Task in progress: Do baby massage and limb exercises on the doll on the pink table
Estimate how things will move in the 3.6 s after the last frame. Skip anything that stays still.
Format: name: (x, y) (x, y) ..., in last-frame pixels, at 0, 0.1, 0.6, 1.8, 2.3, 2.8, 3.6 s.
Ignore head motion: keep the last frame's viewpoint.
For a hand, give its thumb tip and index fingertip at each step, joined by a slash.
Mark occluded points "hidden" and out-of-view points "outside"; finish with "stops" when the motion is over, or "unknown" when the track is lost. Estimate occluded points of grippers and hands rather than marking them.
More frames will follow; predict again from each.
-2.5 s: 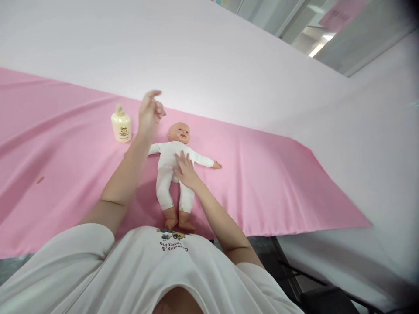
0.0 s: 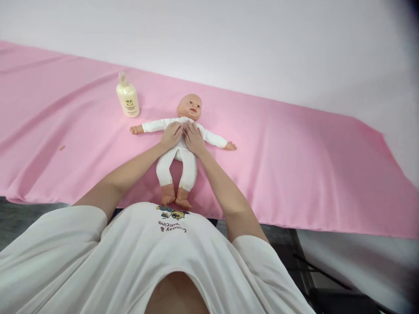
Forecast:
left hand: (182, 128)/(184, 132) (182, 125)/(186, 126) (196, 136)/(202, 134) (168, 127)/(166, 119) (177, 158)/(180, 142) (178, 161)/(185, 146) (172, 124)/(169, 130)
right hand: (184, 134)/(182, 124) (181, 135)/(182, 125) (173, 148)/(167, 146) (205, 133)/(207, 128) (180, 158)/(180, 143) (181, 163)/(181, 147) (204, 132)/(203, 133)

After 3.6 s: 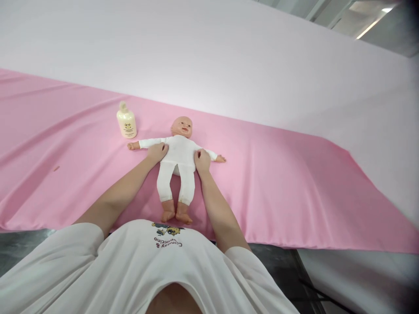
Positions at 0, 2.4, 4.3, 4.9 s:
left hand: (167, 144)/(165, 150) (152, 134)/(146, 133) unknown
right hand: (197, 151)/(196, 152) (209, 148)/(229, 150) (208, 151)/(228, 148) (194, 155)/(188, 147)

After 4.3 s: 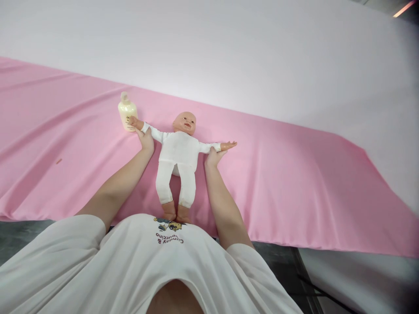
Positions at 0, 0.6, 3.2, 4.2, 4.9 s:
right hand: (213, 147)/(233, 143) (197, 150)/(191, 141) (209, 143)/(227, 135) (203, 144)/(205, 137) (205, 143)/(208, 135)

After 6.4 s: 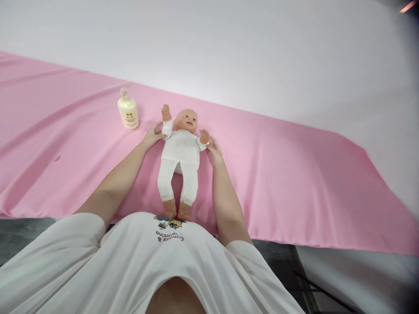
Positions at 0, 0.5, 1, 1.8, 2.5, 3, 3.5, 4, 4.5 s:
left hand: (167, 136)/(165, 123) (167, 134)/(166, 127) (164, 139)/(167, 133) (167, 133)/(165, 125) (168, 135)/(166, 120) (168, 140)/(169, 133) unknown
right hand: (205, 144)/(207, 137) (205, 141)/(205, 136) (204, 146)/(207, 141) (206, 142)/(211, 134) (206, 144)/(208, 137) (203, 148)/(205, 142) (206, 140)/(213, 131) (201, 141)/(205, 131) (203, 148)/(206, 149)

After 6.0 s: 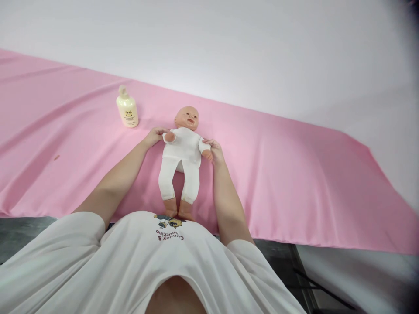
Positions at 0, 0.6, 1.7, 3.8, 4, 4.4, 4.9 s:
left hand: (170, 139)/(171, 133) (166, 131)/(159, 117) (167, 137)/(167, 132) (170, 134)/(169, 132) (169, 138)/(171, 134) (170, 138)/(171, 132) (167, 130)/(167, 122)

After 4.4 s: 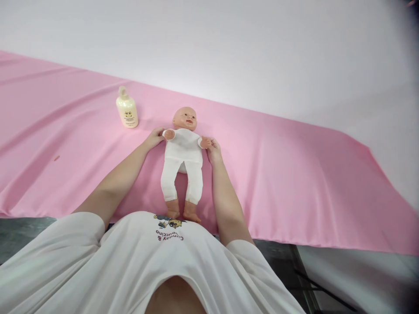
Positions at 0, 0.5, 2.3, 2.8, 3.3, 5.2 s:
left hand: (169, 138)/(170, 132) (166, 131)/(167, 123) (168, 134)/(165, 128) (168, 144)/(165, 138) (161, 128)/(160, 125) (129, 118)/(131, 112)

